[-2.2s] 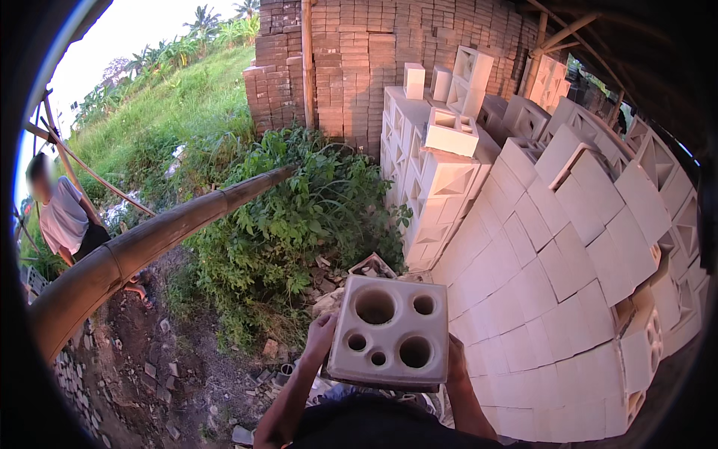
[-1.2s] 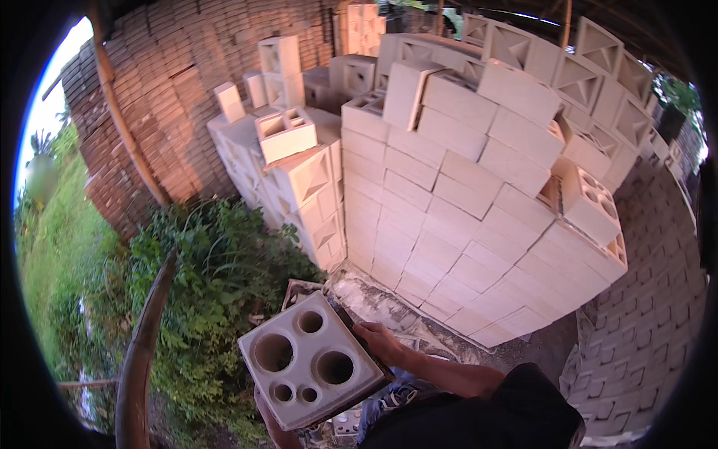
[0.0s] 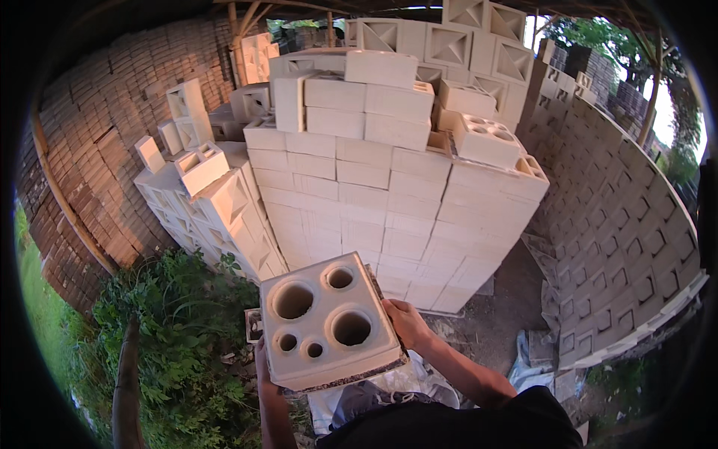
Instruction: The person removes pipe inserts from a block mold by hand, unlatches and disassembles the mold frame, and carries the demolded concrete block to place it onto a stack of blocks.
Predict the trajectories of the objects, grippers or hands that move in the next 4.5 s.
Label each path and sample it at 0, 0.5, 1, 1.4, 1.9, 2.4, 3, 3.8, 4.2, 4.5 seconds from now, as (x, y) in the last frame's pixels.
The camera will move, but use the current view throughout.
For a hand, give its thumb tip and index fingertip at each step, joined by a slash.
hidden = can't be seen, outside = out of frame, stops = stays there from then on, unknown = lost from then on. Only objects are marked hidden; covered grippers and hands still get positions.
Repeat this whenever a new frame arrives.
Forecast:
concrete block with five round holes on a base board: (330, 322) (369, 330) (357, 297) (308, 292) (342, 277) (355, 292) (239, 302) (153, 257) (146, 220) (149, 201)
left hand: (273, 339)/(281, 334) (310, 333)/(320, 328) (301, 296)/(313, 303) (256, 298)/(264, 296) (294, 273)/(301, 274) (300, 302)/(311, 308) (201, 315)/(210, 322) (129, 265)/(133, 269) (126, 224)/(129, 226) (132, 203)/(135, 204)
right hand: (383, 300)/(373, 308) (431, 318)/(418, 324) (411, 292)/(401, 294) (363, 273)/(353, 280) (398, 266)/(388, 273) (403, 269)/(394, 280) (270, 273)/(265, 284) (178, 238)/(175, 245) (168, 208)/(166, 214) (169, 193)/(168, 198)

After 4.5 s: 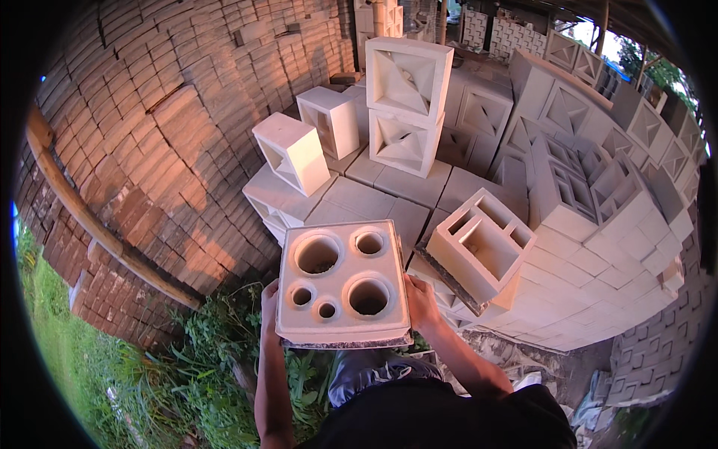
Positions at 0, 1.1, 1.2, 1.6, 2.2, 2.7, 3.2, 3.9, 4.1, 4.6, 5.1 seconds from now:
concrete block with five round holes on a base board: (343, 284) (357, 224) (358, 223) (358, 219) (358, 216) (360, 219) (353, 215) (353, 213) (354, 212) (352, 209) (355, 217)
left hand: (293, 283)/(297, 281) (324, 212)/(325, 222) (325, 210)/(325, 221) (324, 212)/(325, 219) (298, 223)/(304, 224) (337, 282)/(351, 271) (347, 272)/(353, 262) (344, 268)/(348, 256) (344, 266)/(349, 255) (345, 270)/(350, 260) (349, 281)/(355, 274)
right hand: (403, 276)/(390, 279) (405, 242)/(399, 244) (406, 240)/(399, 242) (407, 236)/(398, 238) (410, 236)/(402, 239) (412, 234)/(408, 236) (411, 235)/(407, 237) (408, 237)/(400, 237) (407, 247)/(397, 247) (384, 272)/(381, 266) (374, 291)/(385, 278)

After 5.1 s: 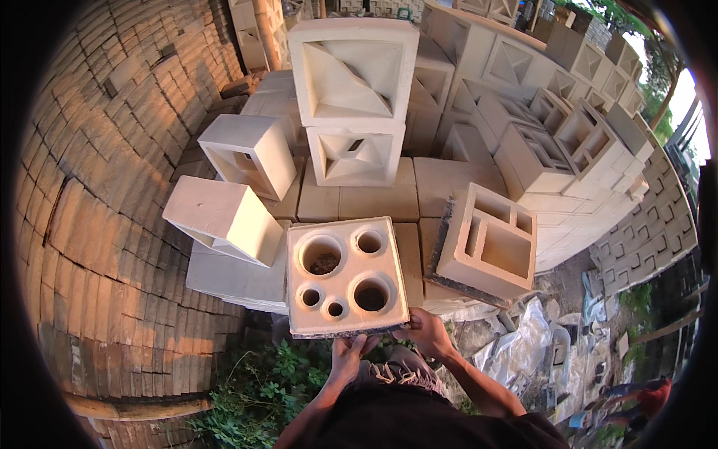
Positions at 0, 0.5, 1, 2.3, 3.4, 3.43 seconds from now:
left hand: (364, 336)/(363, 324) (363, 335)/(364, 323) (330, 353)/(317, 349) (309, 331)/(290, 290) (304, 319)/(287, 287) (304, 318)/(287, 287)
right hand: (397, 335)/(398, 314) (402, 333)/(405, 316) (403, 334)/(414, 313) (395, 324)/(410, 294) (389, 317)/(408, 290) (389, 317)/(407, 290)

